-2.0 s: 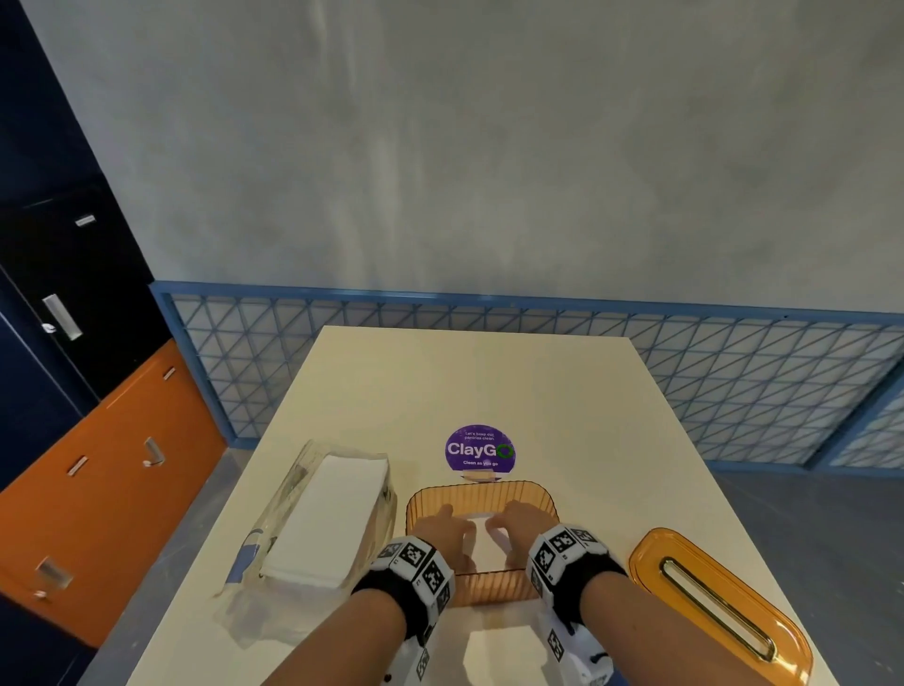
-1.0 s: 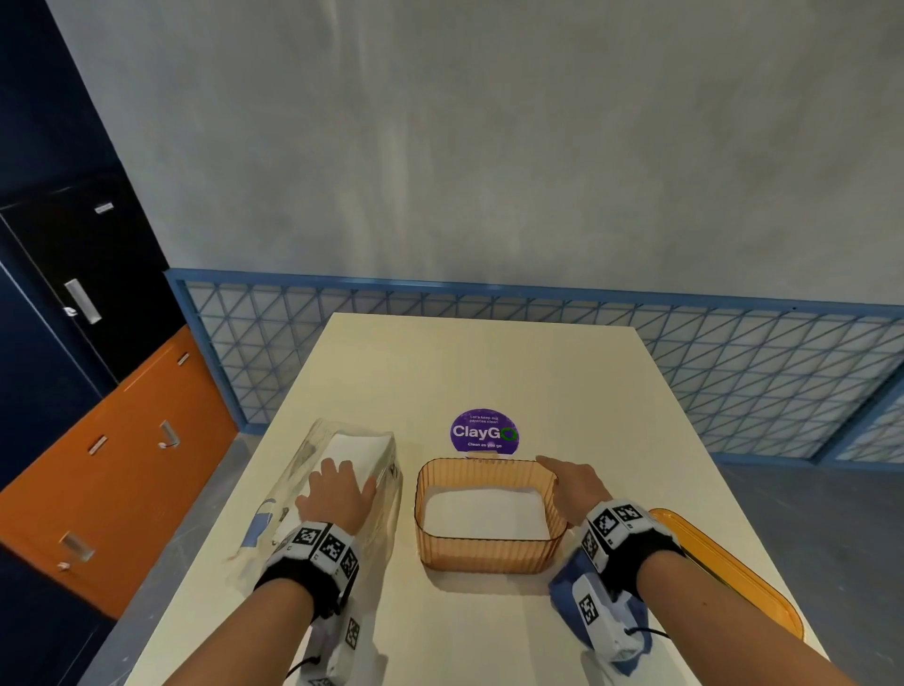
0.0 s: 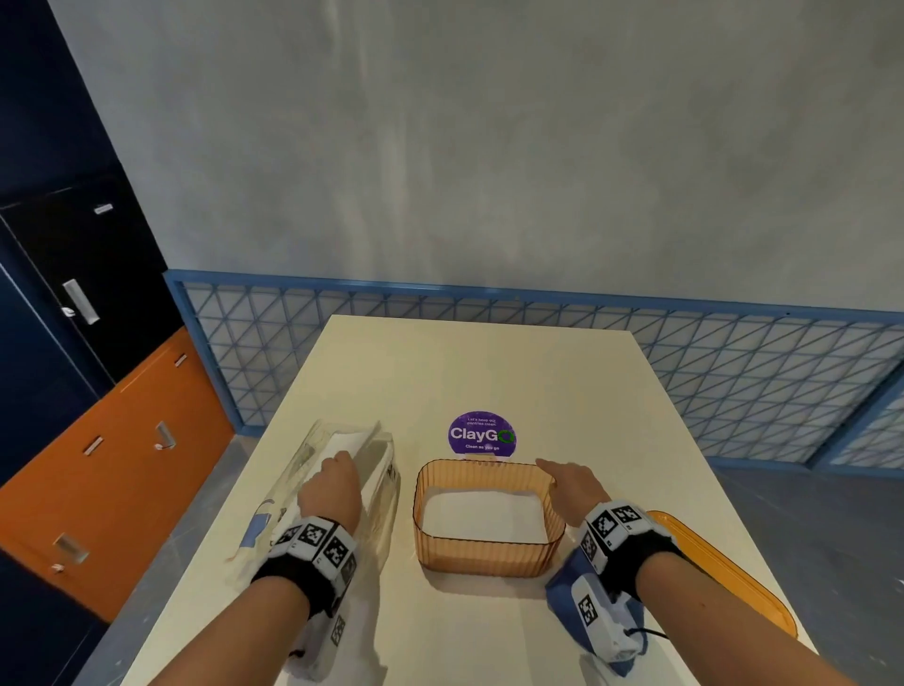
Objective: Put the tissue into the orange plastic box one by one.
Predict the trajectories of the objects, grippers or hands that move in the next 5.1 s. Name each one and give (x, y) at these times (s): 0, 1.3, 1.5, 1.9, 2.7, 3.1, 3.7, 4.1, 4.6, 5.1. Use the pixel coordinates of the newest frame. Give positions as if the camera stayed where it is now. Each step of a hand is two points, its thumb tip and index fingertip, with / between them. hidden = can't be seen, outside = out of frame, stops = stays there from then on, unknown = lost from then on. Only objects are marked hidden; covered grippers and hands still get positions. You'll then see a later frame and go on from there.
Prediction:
white folded tissue: (347, 460) (466, 424) (476, 420) (485, 438) (489, 491) (490, 506) (485, 514) stops
white folded tissue: hidden (328, 479) (328, 479) (328, 479) (328, 479) (328, 479) (328, 479) (328, 479) (328, 479) (345, 465)
left hand: (341, 497)/(342, 478) (429, 421)/(426, 404) (429, 417)/(435, 400) (433, 422)/(441, 403) (437, 476)/(430, 441) (442, 504)/(445, 453) (453, 513)/(452, 503) (392, 450)/(403, 438) (378, 478)/(349, 471) (368, 485)/(353, 472)
right hand: (552, 482)/(537, 451) (512, 410)/(502, 395) (520, 423)/(551, 375) (517, 447)/(521, 417) (534, 481)/(541, 458) (536, 496)/(532, 442) (509, 526)/(502, 509) (553, 465)/(533, 445) (557, 490)/(543, 453) (554, 493)/(547, 453)

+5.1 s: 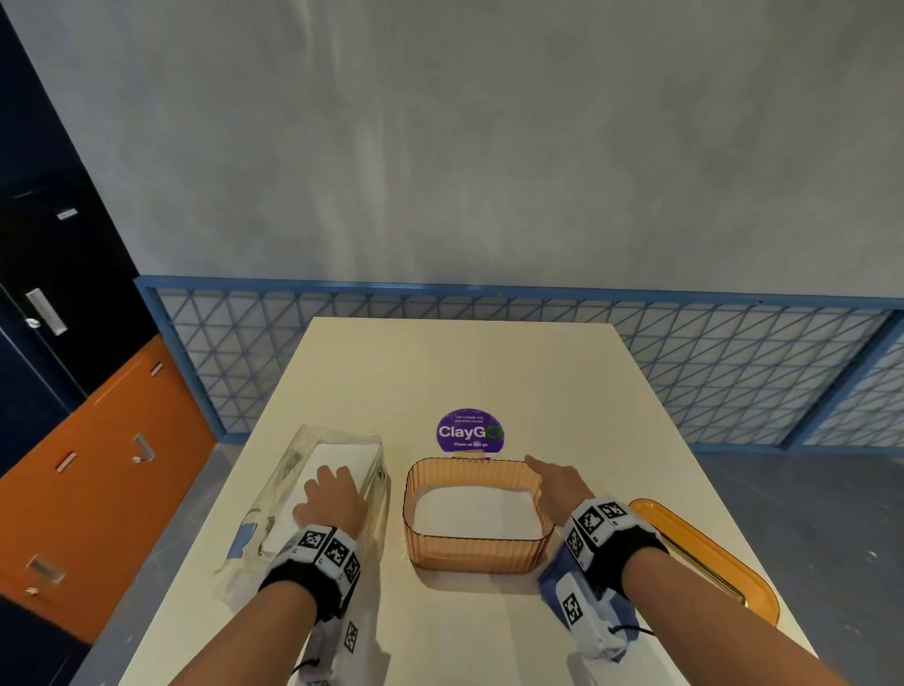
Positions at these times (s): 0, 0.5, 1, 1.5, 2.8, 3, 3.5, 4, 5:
white folded tissue: (335, 470) (328, 422) (468, 443) (461, 445) (478, 511) stops
white folded tissue: hidden hidden (312, 497) (312, 497) (312, 497) (312, 497) (312, 497) (312, 497) (395, 382)
left hand: (357, 488)/(342, 476) (318, 442)/(326, 422) (468, 511)/(451, 444) (412, 453)/(409, 416) (444, 520)/(461, 490) (448, 516)/(451, 492) (358, 462)/(359, 445) (363, 482)/(339, 479) (372, 404)/(377, 390)
right hand: (544, 486)/(535, 447) (519, 451)/(516, 430) (487, 419)/(482, 390) (517, 424)/(504, 406) (510, 518)/(504, 499) (510, 519)/(508, 509) (546, 474)/(532, 450) (547, 485)/(536, 455) (482, 387)/(465, 421)

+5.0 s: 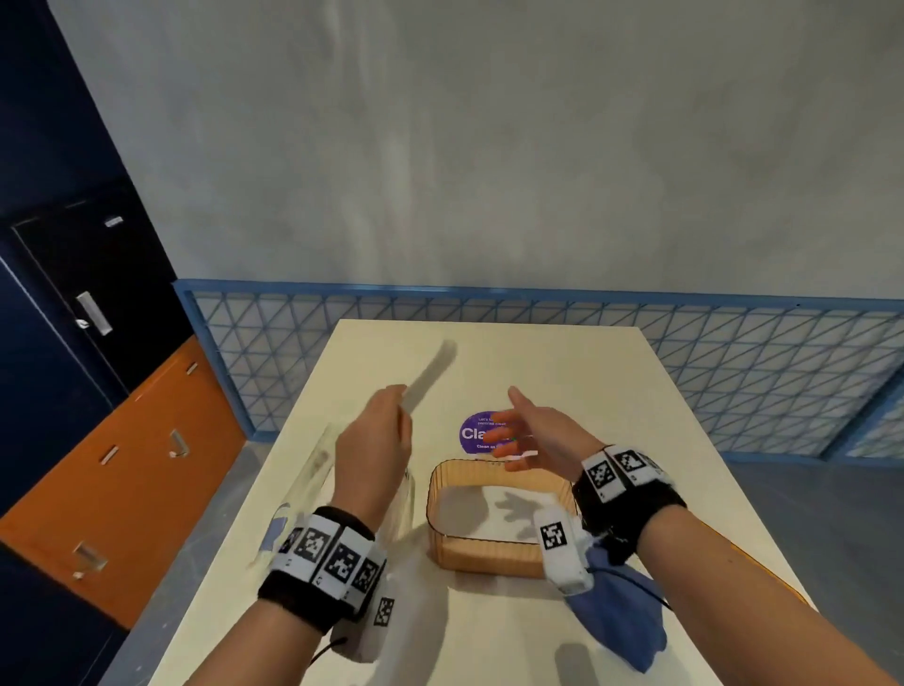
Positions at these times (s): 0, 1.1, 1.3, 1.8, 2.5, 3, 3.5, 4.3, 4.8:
white folded tissue: (424, 382) (505, 502) (509, 501) (507, 507) (499, 513) stops
white folded tissue: hidden (364, 490) (364, 490) (364, 490) (364, 490) (364, 490) (364, 490) (367, 471) (410, 400)
left hand: (398, 404)/(403, 391) (451, 477)/(460, 470) (451, 474)/(460, 468) (446, 481)/(440, 426) (467, 523)/(470, 500) (388, 455)/(389, 441) (386, 486)/(365, 484) (371, 502)/(369, 477) (395, 423)/(401, 407)
right hand: (506, 389)/(489, 422) (548, 496)/(548, 478) (551, 496)/(546, 481) (553, 492)/(553, 454) (524, 518)/(513, 506) (562, 481)/(545, 444) (574, 484)/(558, 453) (573, 487)/(560, 452) (514, 409)/(499, 431)

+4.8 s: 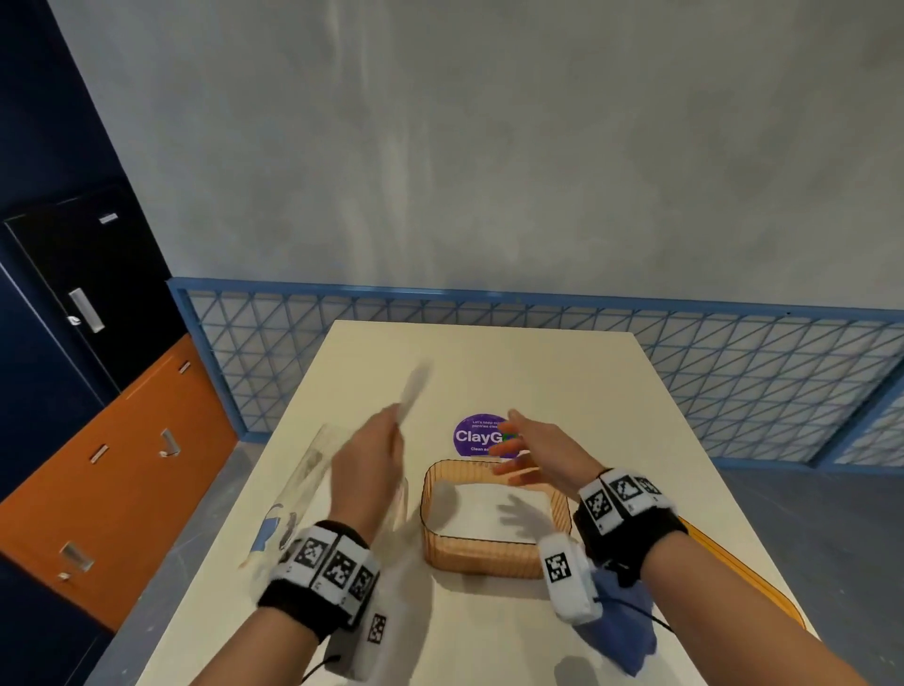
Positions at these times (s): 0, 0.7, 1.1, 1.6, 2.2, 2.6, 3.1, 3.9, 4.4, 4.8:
white folded tissue: (407, 399) (493, 435) (494, 503) (498, 501) (494, 510) stops
white folded tissue: hidden (349, 487) (349, 487) (349, 487) (349, 487) (349, 487) (349, 487) (373, 414) (473, 420) (489, 427)
left hand: (390, 424)/(396, 408) (444, 453)/(430, 419) (441, 497)/(450, 484) (442, 487)/(443, 445) (464, 511)/(469, 490) (413, 446)/(421, 431) (381, 491)/(352, 478) (355, 450)/(361, 434) (480, 476)/(479, 435) (442, 421)/(440, 401)
right hand: (508, 412)/(493, 434) (531, 411)/(520, 396) (538, 504)/(533, 467) (543, 489)/(545, 446) (519, 523)/(511, 499) (548, 468)/(535, 449) (565, 484)/(550, 447) (526, 442)/(518, 423) (498, 400)/(489, 390) (525, 400)/(517, 392)

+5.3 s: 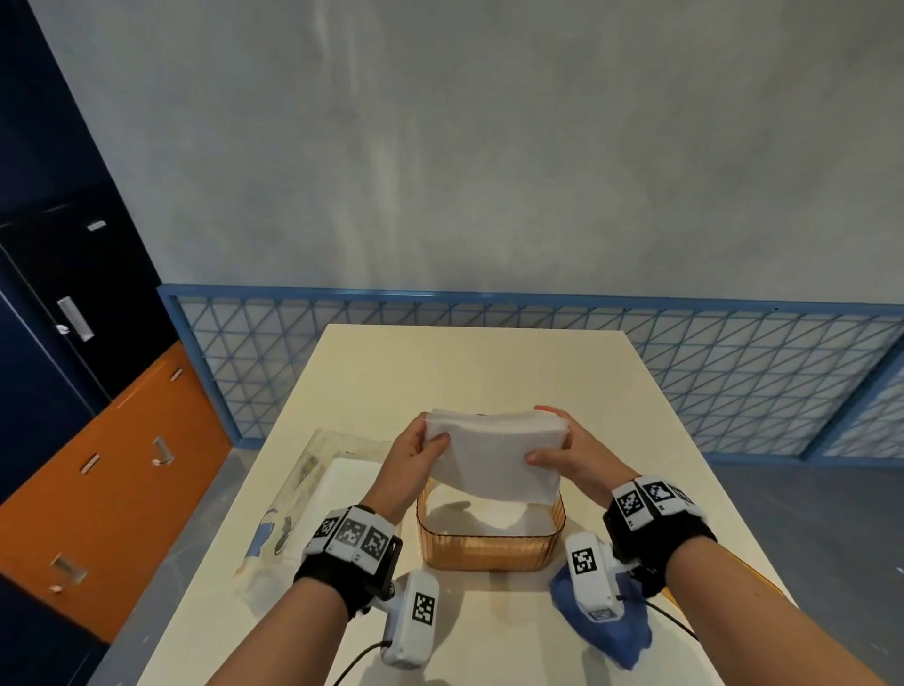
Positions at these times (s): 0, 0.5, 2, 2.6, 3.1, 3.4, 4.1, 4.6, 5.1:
white folded tissue: (494, 454) (494, 492) (487, 508) stops
white folded tissue: (335, 495) (335, 495) (335, 495) (335, 495) (358, 474) (360, 440) (503, 431) (499, 456) (503, 463)
left hand: (447, 434)/(458, 418) (446, 483)/(445, 471) (390, 449)/(392, 452) (372, 508)/(348, 498) (349, 505)/(348, 492) (327, 450)/(328, 449) (446, 448)/(398, 411) (441, 434)/(447, 432) (443, 439)/(448, 438)
right hand: (519, 464)/(528, 410) (534, 491)/(531, 465) (555, 464)/(538, 438) (560, 484)/(547, 485) (558, 481)/(543, 467) (550, 443)/(542, 440) (519, 405)/(529, 414) (534, 444)/(558, 396) (531, 459)/(529, 438)

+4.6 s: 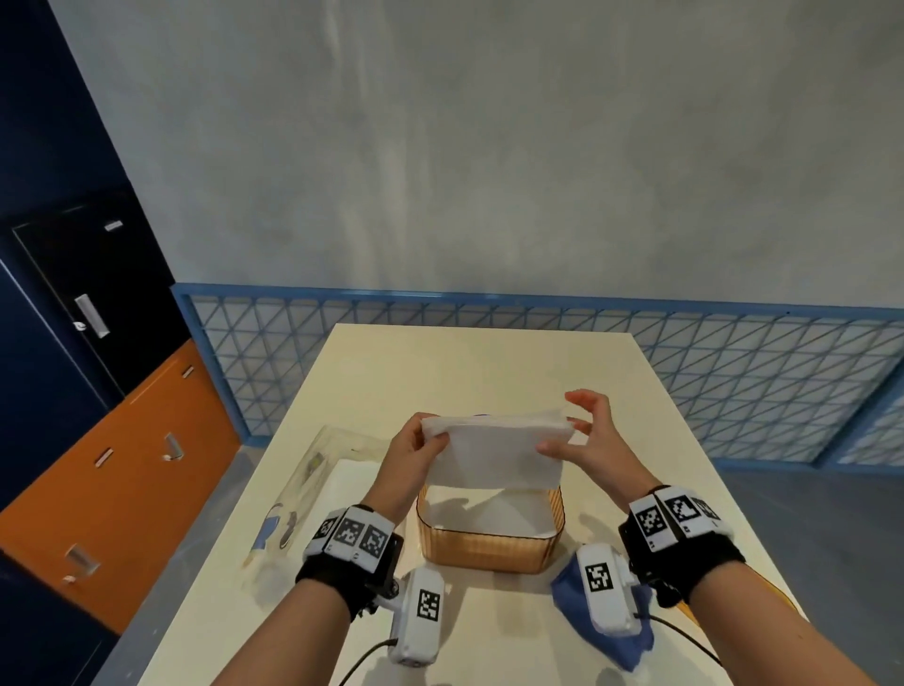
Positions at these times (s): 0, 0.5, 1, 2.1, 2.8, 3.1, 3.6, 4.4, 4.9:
white folded tissue: (496, 450) (500, 457) (495, 483) (489, 502) (488, 505) (488, 505) (488, 505) (488, 505) hidden
white folded tissue: (340, 495) (340, 495) (340, 495) (340, 495) (340, 495) (359, 475) (441, 391) (494, 438) (498, 482)
left hand: (444, 432)/(450, 430) (446, 437)/(450, 436) (434, 467)/(425, 427) (444, 468)/(455, 456) (372, 509)/(347, 508) (356, 517)/(350, 505) (401, 466)/(414, 418) (438, 457)/(446, 430) (440, 475)/(428, 455)
right hand: (536, 443)/(561, 396) (533, 458)/(531, 437) (533, 475)/(543, 450) (526, 488)/(512, 464) (551, 478)/(542, 455) (551, 478)/(540, 455) (500, 381)/(474, 416) (516, 440)/(515, 426) (531, 483)/(544, 456)

